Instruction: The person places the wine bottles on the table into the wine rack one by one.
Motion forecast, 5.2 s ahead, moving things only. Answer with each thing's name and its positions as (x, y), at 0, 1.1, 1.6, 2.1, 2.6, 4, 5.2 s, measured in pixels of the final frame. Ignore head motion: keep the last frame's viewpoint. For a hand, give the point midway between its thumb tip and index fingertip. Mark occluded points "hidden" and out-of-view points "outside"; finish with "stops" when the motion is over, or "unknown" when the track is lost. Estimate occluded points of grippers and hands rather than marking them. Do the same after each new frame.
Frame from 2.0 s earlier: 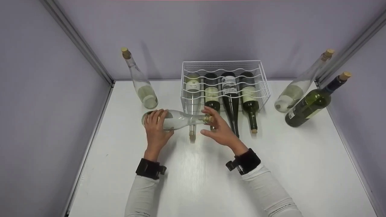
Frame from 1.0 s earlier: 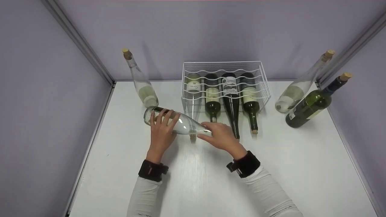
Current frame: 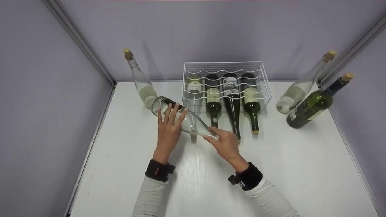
clear wine bottle with black label: (183, 118) (204, 103) (223, 95) (241, 89) (253, 89) (258, 84) (258, 84)
left hand: (181, 117) (194, 121) (205, 123) (212, 122) (220, 121) unknown
right hand: (205, 133) (222, 124) (237, 120) (251, 114) (259, 113) (261, 105) (262, 102)

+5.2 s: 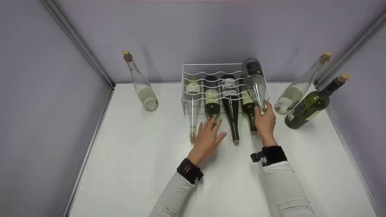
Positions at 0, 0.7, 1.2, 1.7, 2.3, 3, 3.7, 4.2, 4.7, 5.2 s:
green wine bottle with blue neck foil: (313, 105) (313, 105) (313, 105) (313, 105) (313, 105) (313, 104) (312, 110) (304, 111) (297, 107) (289, 109)
right hand: (260, 103) (260, 103) (264, 102) (286, 112) (309, 112) (314, 103) (311, 108) (303, 109) (295, 106) (287, 108)

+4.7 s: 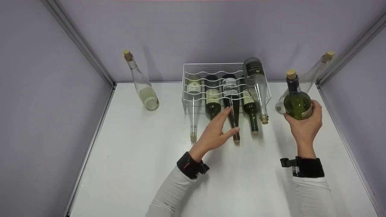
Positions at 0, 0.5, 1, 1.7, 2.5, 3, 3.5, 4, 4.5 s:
green wine bottle with blue neck foil: (298, 107) (291, 109) (284, 113) (278, 114) (271, 113) (261, 103) (252, 99) (240, 93) (232, 88)
left hand: (234, 117) (237, 107) (243, 107) (247, 120) (245, 126) (237, 122) (235, 123) (229, 123) (226, 113)
right hand: (297, 106) (288, 108) (280, 112) (272, 115) (267, 116) (266, 109) (259, 109) (257, 111) (251, 111)

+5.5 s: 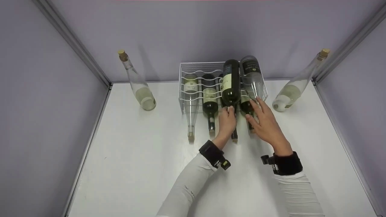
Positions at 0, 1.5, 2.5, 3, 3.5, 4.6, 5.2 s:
left hand: (231, 107) (237, 109) (238, 109) (236, 108) (234, 113) (227, 113) (225, 113)
right hand: (248, 108) (257, 111) (259, 112) (265, 110) (283, 103) (303, 80) (298, 82)

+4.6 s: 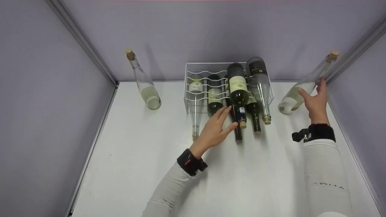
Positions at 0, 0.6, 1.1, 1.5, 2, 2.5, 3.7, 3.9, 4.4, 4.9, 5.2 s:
clear wine bottle with white and gold label: (304, 87) (302, 91) (300, 94) (300, 101) (295, 107) (283, 116) (289, 121) (287, 120) (284, 107) (264, 90) (250, 88)
left hand: (232, 114) (231, 114) (229, 112) (229, 112) (230, 107) (237, 103) (250, 127) (249, 125) (245, 117) (232, 113) (225, 112)
right hand: (311, 83) (306, 84) (301, 87) (298, 91) (288, 98) (276, 111) (263, 123) (261, 121) (261, 112) (257, 112) (253, 114)

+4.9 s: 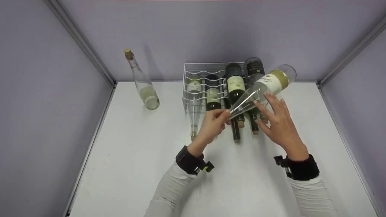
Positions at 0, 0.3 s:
clear wine bottle with white and gold label: (262, 89) (248, 87)

